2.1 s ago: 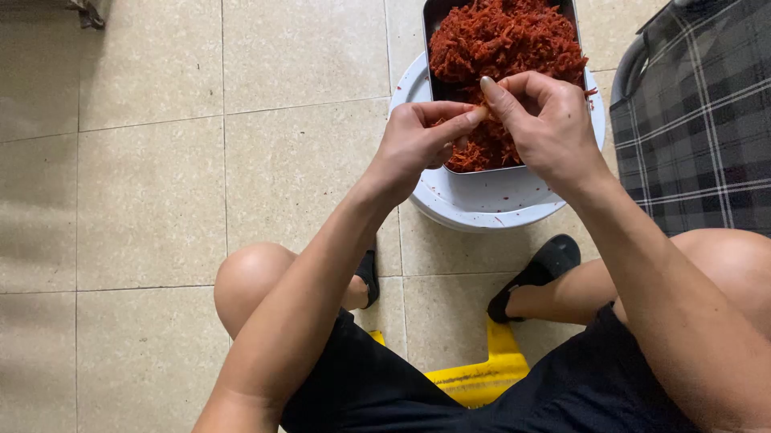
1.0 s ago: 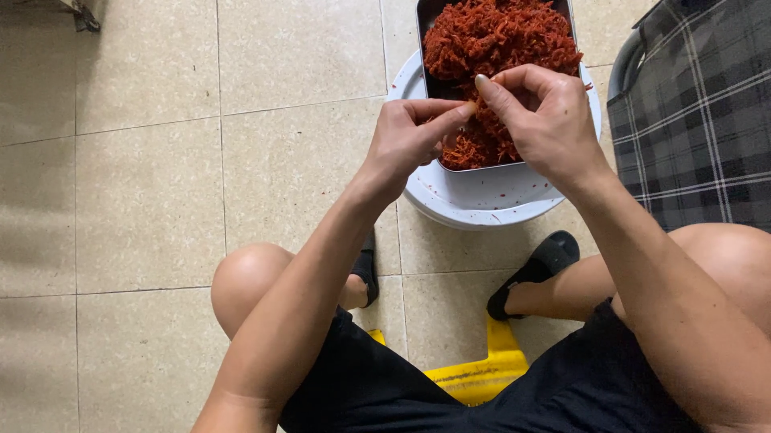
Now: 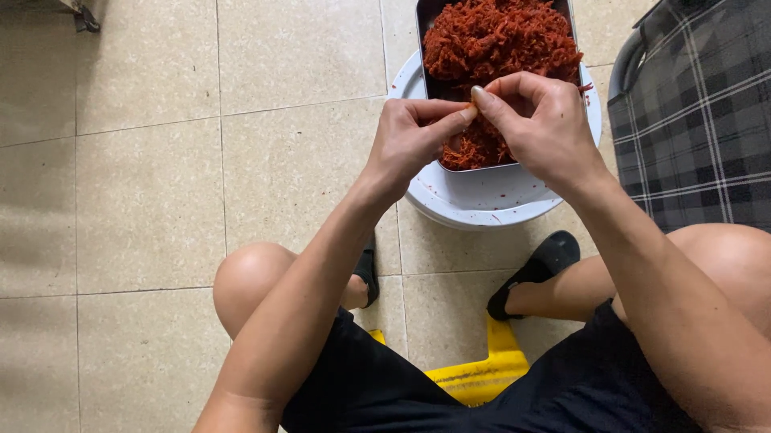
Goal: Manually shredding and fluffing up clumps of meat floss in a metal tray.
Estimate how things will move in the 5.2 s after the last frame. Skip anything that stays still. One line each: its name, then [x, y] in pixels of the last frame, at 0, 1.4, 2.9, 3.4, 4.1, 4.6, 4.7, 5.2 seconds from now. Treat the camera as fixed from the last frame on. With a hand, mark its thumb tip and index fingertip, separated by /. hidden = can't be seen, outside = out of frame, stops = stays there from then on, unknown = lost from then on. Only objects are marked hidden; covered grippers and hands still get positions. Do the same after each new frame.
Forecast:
clump of red meat floss: [471, 109] [467, 105] [468, 105] [466, 108] [465, 131] [437, 129] [442, 129] [442, 123]
left hand: [467, 115]/[473, 110] [465, 107]/[467, 102] [465, 109]/[470, 99] [463, 111]/[465, 106] [464, 135]/[450, 139] [418, 68]/[459, 95] [418, 64]/[464, 86] [424, 62]/[473, 92]
right hand: [478, 97]/[479, 97] [475, 94]/[477, 102] [476, 97]/[480, 97] [474, 97]/[477, 106] [487, 120]/[475, 106] [479, 113]/[477, 99] [475, 108]/[470, 101] [487, 89]/[475, 104]

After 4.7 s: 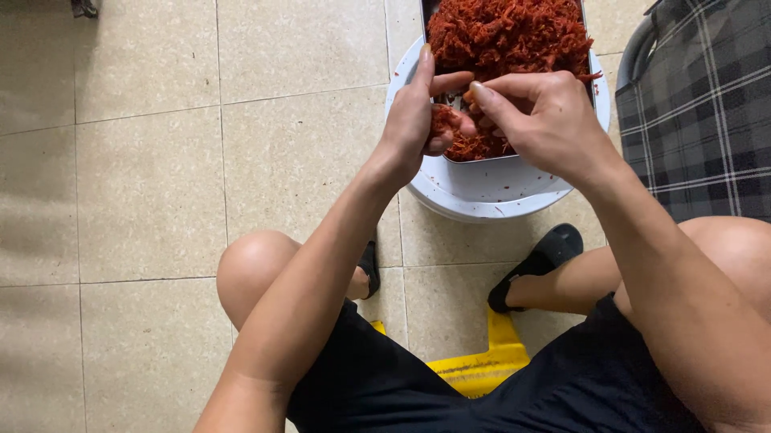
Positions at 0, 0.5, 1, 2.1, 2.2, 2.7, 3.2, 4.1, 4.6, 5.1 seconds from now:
clump of red meat floss: [446, 118] [446, 112] [459, 117] [462, 79] [463, 79] [463, 86] [454, 128] [460, 110] [471, 87] [498, 83]
left hand: [422, 49]/[468, 74] [428, 48]/[478, 80] [442, 52]/[487, 82] [452, 80]/[462, 80] [453, 81]/[463, 80] [456, 83]/[466, 96] [459, 87]/[472, 119] [470, 66]/[494, 90] [459, 80]/[477, 72] [483, 92]/[492, 83]
right hand: [480, 97]/[475, 90] [492, 76]/[480, 92] [474, 100]/[474, 99] [521, 47]/[520, 63] [509, 68]/[502, 65] [503, 80]/[503, 73] [489, 106]/[489, 94] [477, 91]/[483, 95] [518, 47]/[516, 78] [531, 38]/[510, 78]

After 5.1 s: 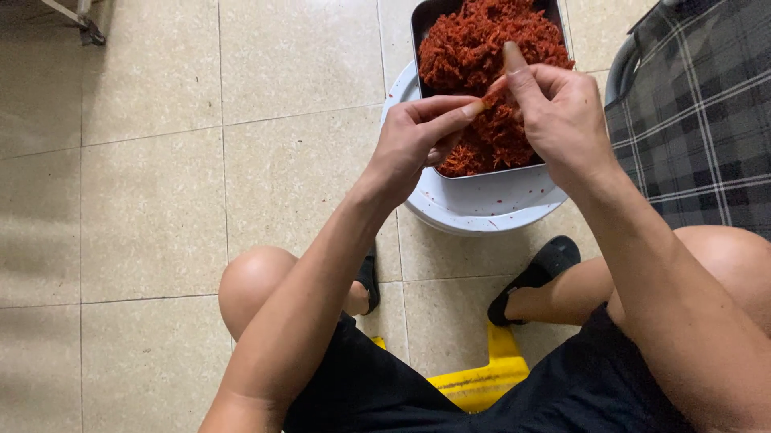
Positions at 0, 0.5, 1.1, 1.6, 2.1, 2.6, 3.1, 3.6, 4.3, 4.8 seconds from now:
clump of red meat floss: [484, 103] [478, 92] [476, 95] [476, 96] [478, 100] [462, 100] [426, 125] [449, 119] [452, 117] [460, 108]
left hand: [471, 112]/[479, 104] [461, 102]/[475, 99] [462, 103]/[473, 101] [464, 105]/[472, 100] [465, 105]/[469, 102] [457, 101]/[461, 99] [416, 81]/[450, 99] [442, 96]/[466, 94] [473, 123]/[469, 131] [453, 100]/[466, 108]
right hand: [512, 62]/[496, 99] [489, 85]/[479, 87] [485, 90]/[480, 91] [485, 91]/[481, 97] [492, 87]/[479, 101] [491, 97]/[486, 82] [470, 137]/[469, 116] [464, 109]/[469, 112] [516, 60]/[509, 86] [488, 87]/[481, 103]

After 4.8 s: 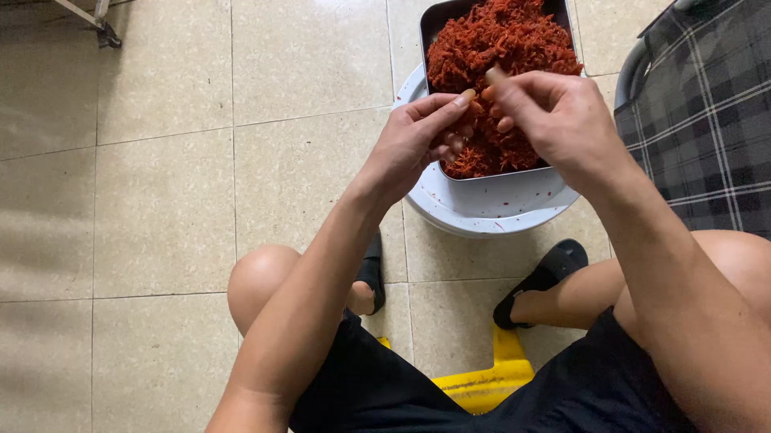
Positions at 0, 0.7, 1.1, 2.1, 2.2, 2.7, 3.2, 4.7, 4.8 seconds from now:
left hand: [461, 102]/[474, 110] [464, 107]/[478, 119] [451, 92]/[476, 102] [452, 89]/[461, 102] [448, 88]/[458, 102] [449, 90]/[455, 109] [469, 115]/[479, 109] [465, 114]/[475, 109] [464, 112]/[470, 109]
right hand: [495, 89]/[489, 105] [476, 103]/[482, 105] [507, 88]/[516, 76] [508, 85]/[501, 96] [503, 92]/[503, 86] [502, 80]/[499, 89] [494, 84]/[498, 96] [485, 96]/[482, 100] [501, 81]/[494, 93]

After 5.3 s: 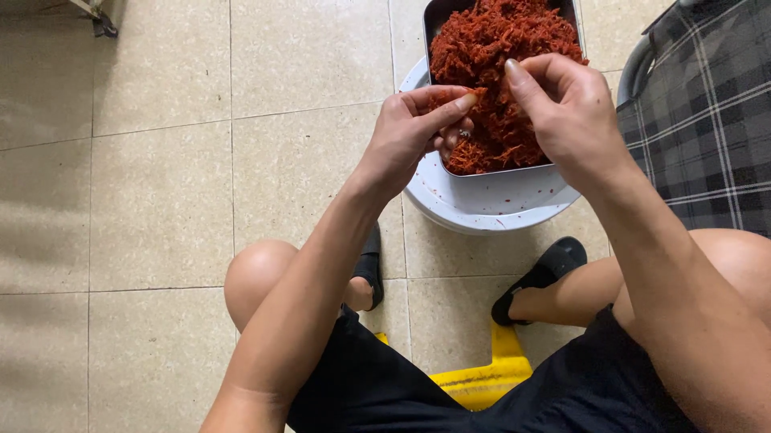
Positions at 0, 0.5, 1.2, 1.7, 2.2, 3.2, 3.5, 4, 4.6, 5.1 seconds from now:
clump of red meat floss: hidden hidden hidden hidden hidden [469, 156] [476, 174] [473, 183] [451, 140] [462, 123]
left hand: [465, 101]/[474, 95] [463, 101]/[471, 95] [473, 110]/[479, 103] [458, 97]/[464, 92] [467, 112]/[475, 106] [459, 144]/[462, 149] [472, 165]/[474, 166] [457, 164]/[467, 171] [435, 125]/[448, 131] [458, 105]/[468, 108]
right hand: [511, 71]/[503, 85] [503, 81]/[493, 83] [492, 90]/[488, 101] [508, 75]/[499, 93] [510, 76]/[500, 95] [512, 147]/[502, 136] [523, 180]/[515, 165] [493, 181]/[492, 172] [463, 137]/[459, 121] [480, 110]/[482, 98]

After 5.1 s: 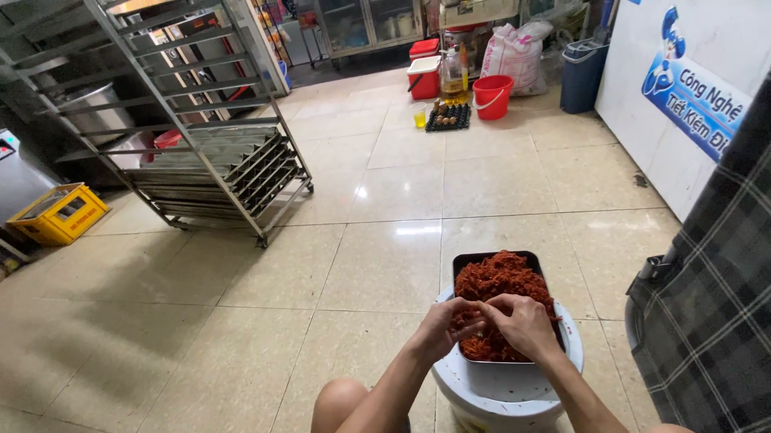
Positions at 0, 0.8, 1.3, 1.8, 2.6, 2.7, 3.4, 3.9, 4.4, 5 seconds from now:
clump of red meat floss: [472, 314] [479, 309] [477, 306] [466, 307] [475, 301] [476, 300] [474, 303] [480, 298] [477, 299] [470, 297]
left hand: [468, 302]/[476, 306] [472, 302]/[481, 302] [463, 299]/[473, 298] [459, 282]/[467, 293] [468, 295]/[479, 298] [467, 294]/[478, 298] [466, 301]/[478, 303] [468, 295]/[480, 298] [472, 301]/[482, 301] [463, 298]/[472, 302]
right hand: [482, 307]/[486, 303] [482, 300]/[489, 303] [490, 310]/[492, 300] [500, 301]/[505, 301] [480, 294]/[482, 297] [483, 290]/[482, 295] [480, 296]/[482, 294] [495, 279]/[494, 293] [479, 292]/[484, 294] [479, 293]/[479, 290]

